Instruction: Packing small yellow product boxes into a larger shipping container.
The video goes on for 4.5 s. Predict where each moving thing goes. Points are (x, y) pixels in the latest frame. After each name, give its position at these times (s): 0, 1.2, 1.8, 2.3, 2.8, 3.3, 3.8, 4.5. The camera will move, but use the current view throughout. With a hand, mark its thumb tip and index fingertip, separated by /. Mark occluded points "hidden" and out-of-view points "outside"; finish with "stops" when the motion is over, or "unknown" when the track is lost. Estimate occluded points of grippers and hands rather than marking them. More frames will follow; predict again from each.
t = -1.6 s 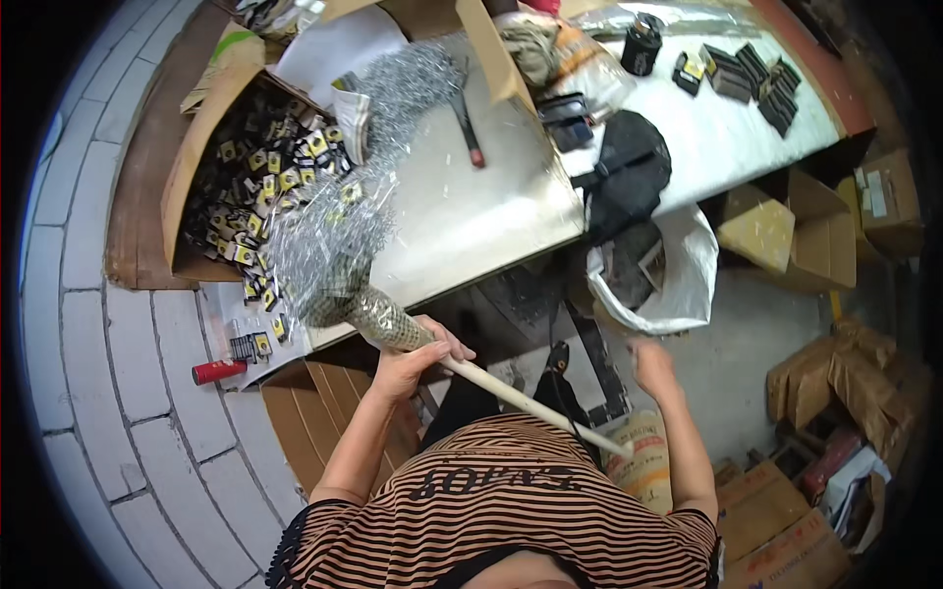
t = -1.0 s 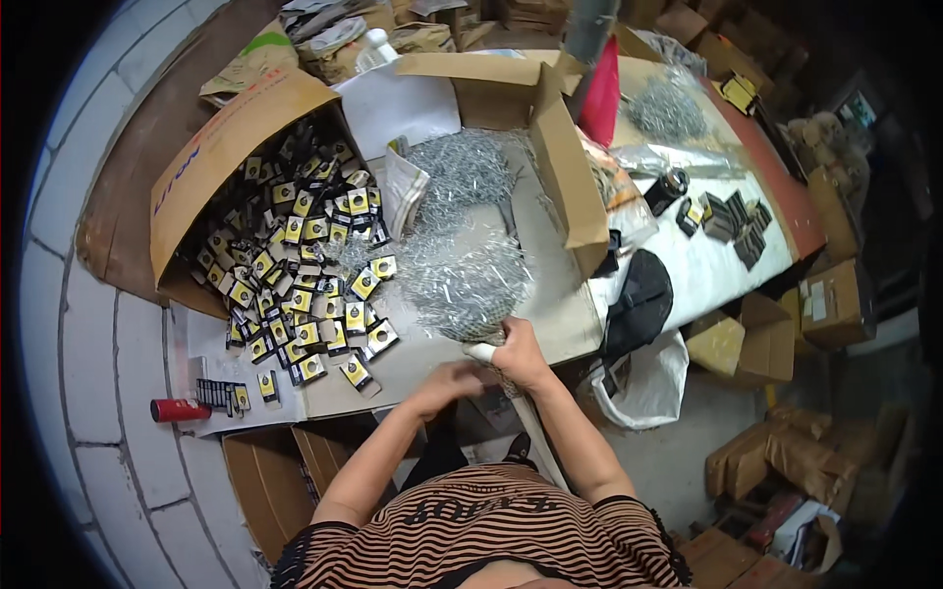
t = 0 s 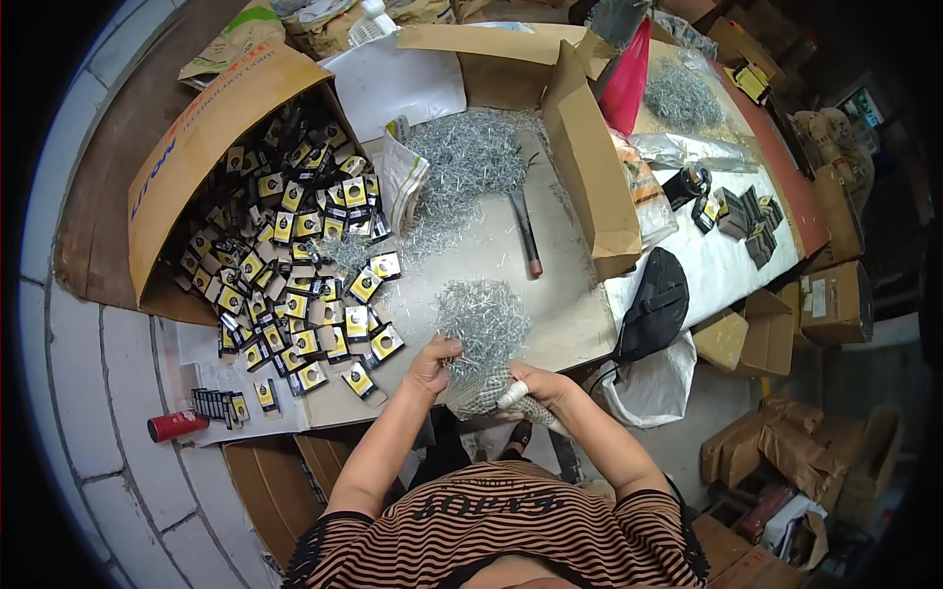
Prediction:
white pole with cloth-wrapped magnet head: (504, 401) (542, 441) (564, 468) (549, 485) (524, 500) (467, 493) (474, 497) (446, 494)
left hand: (457, 347)/(473, 321) (540, 388)/(546, 388) (554, 453)/(568, 420) (501, 405)/(506, 402) (460, 422)/(457, 414) (413, 462)/(413, 455) (440, 462)/(439, 455) (435, 473)/(435, 463)
right hand: (499, 403)/(481, 397) (555, 436)/(513, 431) (550, 442)/(518, 427) (526, 451)/(517, 460) (503, 482)/(506, 482) (462, 491)/(459, 494) (469, 489)/(466, 493) (441, 490)/(440, 491)

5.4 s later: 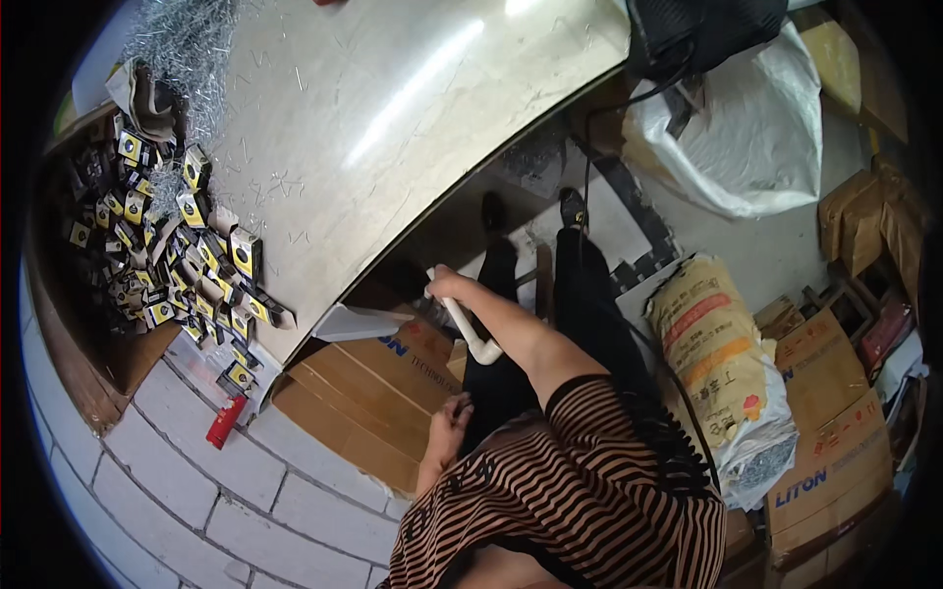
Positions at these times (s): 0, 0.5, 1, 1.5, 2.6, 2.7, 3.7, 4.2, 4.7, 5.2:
white pole with cloth-wrapped magnet head: (457, 312) (446, 330) (461, 321) (514, 324) (611, 386) (609, 373) (591, 344) (617, 366) (628, 381) (504, 451)
clump of metal pins: hidden hidden hidden hidden (535, 259) (540, 254) (592, 281) (576, 261) (517, 266) (377, 400)
left hand: (469, 408)/(466, 396) (418, 390)/(420, 383) (427, 390)/(431, 380) (443, 367)/(448, 358) (508, 287)/(515, 283) (506, 289)/(514, 285) (465, 330)/(470, 325) (522, 318)/(522, 326) (561, 298)/(566, 297) (463, 452)/(452, 409)
right hand: (428, 292)/(434, 286) (441, 341)/(444, 339) (450, 330)/(450, 332) (510, 343)/(508, 337) (628, 445)/(629, 433) (622, 437)/(625, 429) (589, 350)/(586, 355) (638, 463)/(640, 444) (699, 472)/(702, 458) (469, 463)/(451, 409)

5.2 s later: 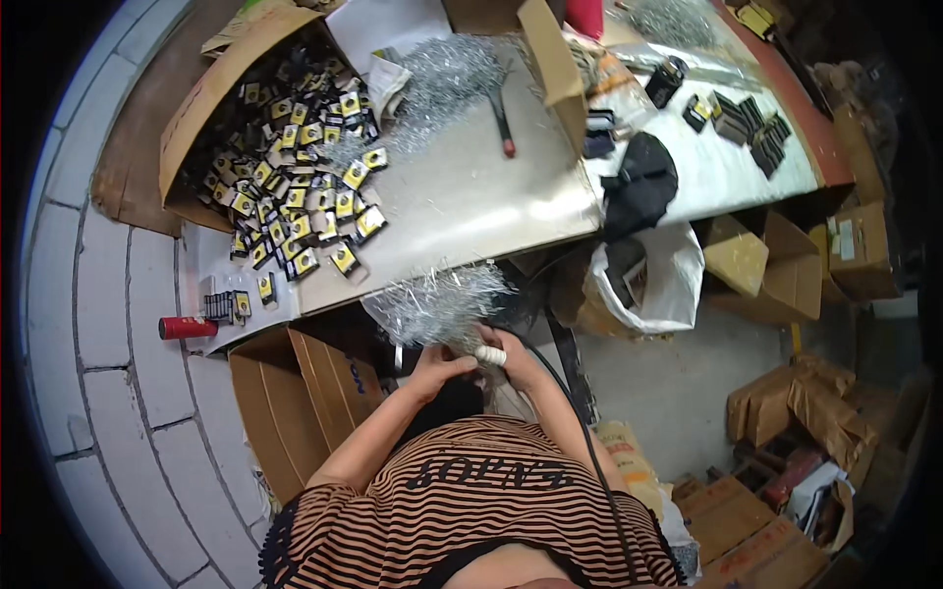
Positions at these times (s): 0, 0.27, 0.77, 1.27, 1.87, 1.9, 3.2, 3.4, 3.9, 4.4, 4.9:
white pole with cloth-wrapped magnet head: (491, 371) (425, 318) (386, 268) (433, 304) (475, 320) (477, 317) (636, 430) (653, 421) (557, 407) (553, 478) (530, 500)
clump of metal pins: (442, 305) (400, 275) (373, 219) (373, 208) hidden hidden hidden hidden hidden hidden hidden
left hand: (469, 359)/(470, 337) (431, 316)/(432, 306) (363, 245)/(360, 219) (349, 233)/(376, 218) (425, 151)/(430, 149) (428, 187)/(438, 185) (420, 297)/(423, 292) (413, 324)/(413, 320) (396, 345)/(395, 336) (399, 320)/(402, 313) (407, 323)/(410, 313)
right hand: (478, 355)/(468, 340) (423, 303)/(423, 299) (379, 277)/(403, 241) (366, 279)/(369, 262) (446, 309)/(449, 314) (449, 307)/(453, 310) (529, 376)/(534, 370) (537, 375)/(540, 377) (545, 425)/(547, 426) (548, 510)/(546, 513) (544, 497)/(545, 499)

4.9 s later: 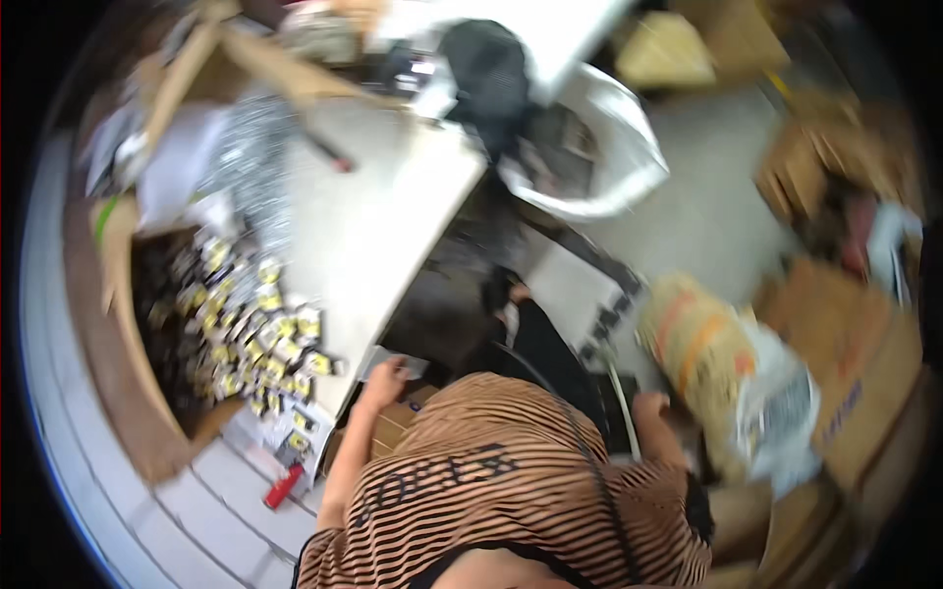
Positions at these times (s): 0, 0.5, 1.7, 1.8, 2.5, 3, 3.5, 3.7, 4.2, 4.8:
hand rake with red-tipped black handle: (324, 147) (324, 147) (324, 147) (324, 147) (324, 147) (324, 147) (324, 147) (324, 147) (320, 156) (316, 166)
folded white and yellow woven sack: (218, 218) (218, 218) (218, 218) (218, 218) (218, 218) (218, 218) (218, 218) (218, 218) (218, 218) (235, 204)
small tuft of metal pins: (249, 291) (249, 291) (256, 282) (256, 263) (341, 211) (341, 211) (341, 211) (341, 211) (268, 182) hidden
small yellow and black box: hidden (272, 276) (242, 300) (228, 289) (257, 331) (257, 331) (295, 327) hidden hidden hidden
bunch of small yellow and black boxes: (273, 346) (273, 346) (271, 343) (265, 357) (289, 358) (258, 348) (265, 352) (281, 347) (255, 350) (251, 364)
left hand: (405, 372)/(403, 359) (405, 423)/(398, 414) (307, 358)/(299, 341) (294, 362)/(284, 349) (335, 406)/(309, 407) (293, 348)/(263, 355) (364, 350)/(355, 329) (336, 347)/(330, 327) (280, 317)/(269, 304) (247, 205)/(238, 212)
right hand: (636, 403)/(639, 402) (508, 335)/(499, 327) (249, 283)/(249, 266) (246, 261)/(246, 246) (331, 227)/(317, 207) (239, 332)/(235, 301) (342, 294)/(344, 282) (308, 289)/(296, 271) (227, 190)/(228, 176) (319, 164)/(330, 159)

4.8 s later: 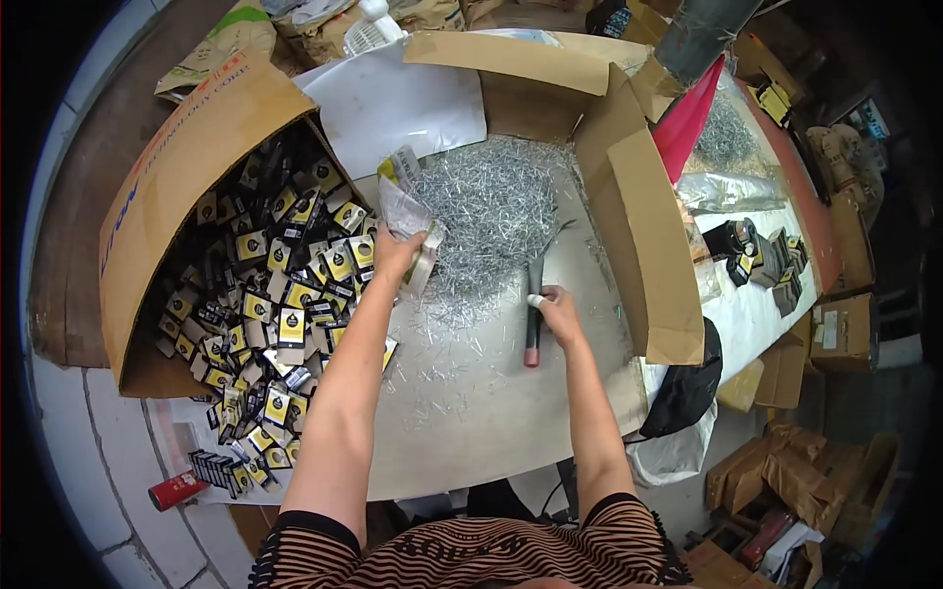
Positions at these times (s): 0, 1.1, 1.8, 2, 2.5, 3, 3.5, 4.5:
hand rake with red-tipped black handle: (533, 302) (586, 421) (568, 387) (567, 408) (506, 421) (505, 425) (476, 450) (571, 388)
folded white and yellow woven sack: (408, 221) (345, 326) (348, 340) (358, 338) (379, 344) (221, 237) (169, 186) (244, 149)
large tangled pile of metal pins: (486, 209) (469, 325) (443, 343) (458, 341) (455, 337) (415, 293) (419, 280) (494, 224)
left hand: (419, 238)/(394, 225) (355, 339)/(351, 322) (344, 334)/(344, 323) (379, 344)/(357, 302) (393, 337)/(377, 312) (270, 371)/(167, 318) (215, 338)/(87, 276) (287, 199)/(208, 70)
right hand: (533, 300)/(538, 301) (571, 412)/(570, 393) (562, 409)/(576, 393) (553, 433)/(568, 414) (491, 432)/(508, 423) (478, 436)/(478, 436) (421, 417)/(426, 419) (543, 366)/(544, 365)

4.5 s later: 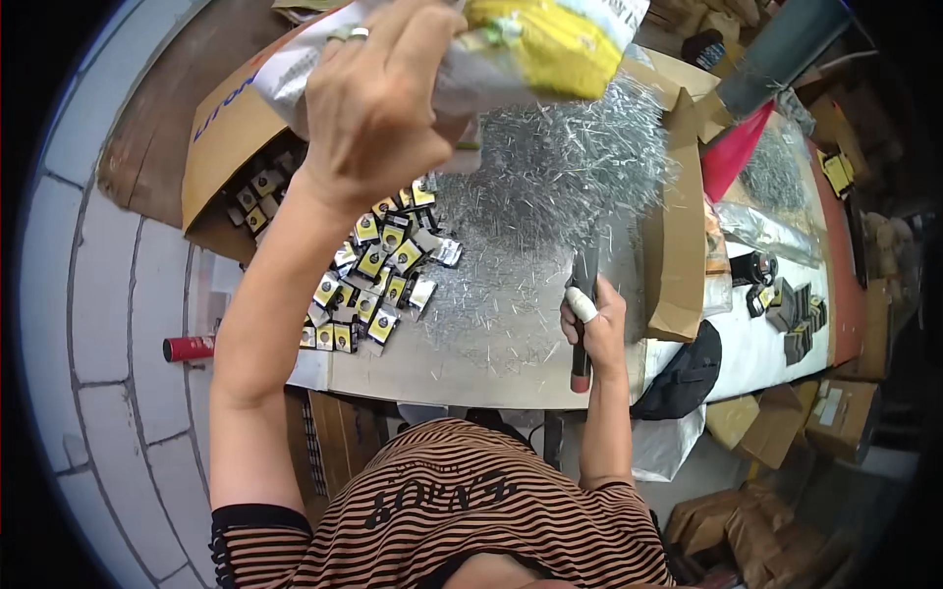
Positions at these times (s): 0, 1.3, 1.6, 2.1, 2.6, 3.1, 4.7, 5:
hand rake with red-tipped black handle: (584, 302) (648, 224) (630, 163) (597, 202) stops
folded white and yellow woven sack: (471, 59) outside outside (502, 143) stops
large tangled pile of metal pins: (560, 159) outside (600, 10) (567, 139) (561, 148) stops
bunch of small yellow and black boxes: (376, 272) (376, 272) (376, 272) (376, 272) (376, 272) (376, 272) (328, 305) (344, 296)
small yellow and black box: hidden hidden hidden hidden hidden hidden (288, 323) (371, 429)
right hand: (567, 282)/(567, 286) (628, 182)/(637, 165) (612, 147)/(625, 131) (585, 198)/(596, 196) (621, 301)/(636, 283) (639, 340)/(659, 332) (368, 322)/(361, 310) (517, 401)/(527, 386)

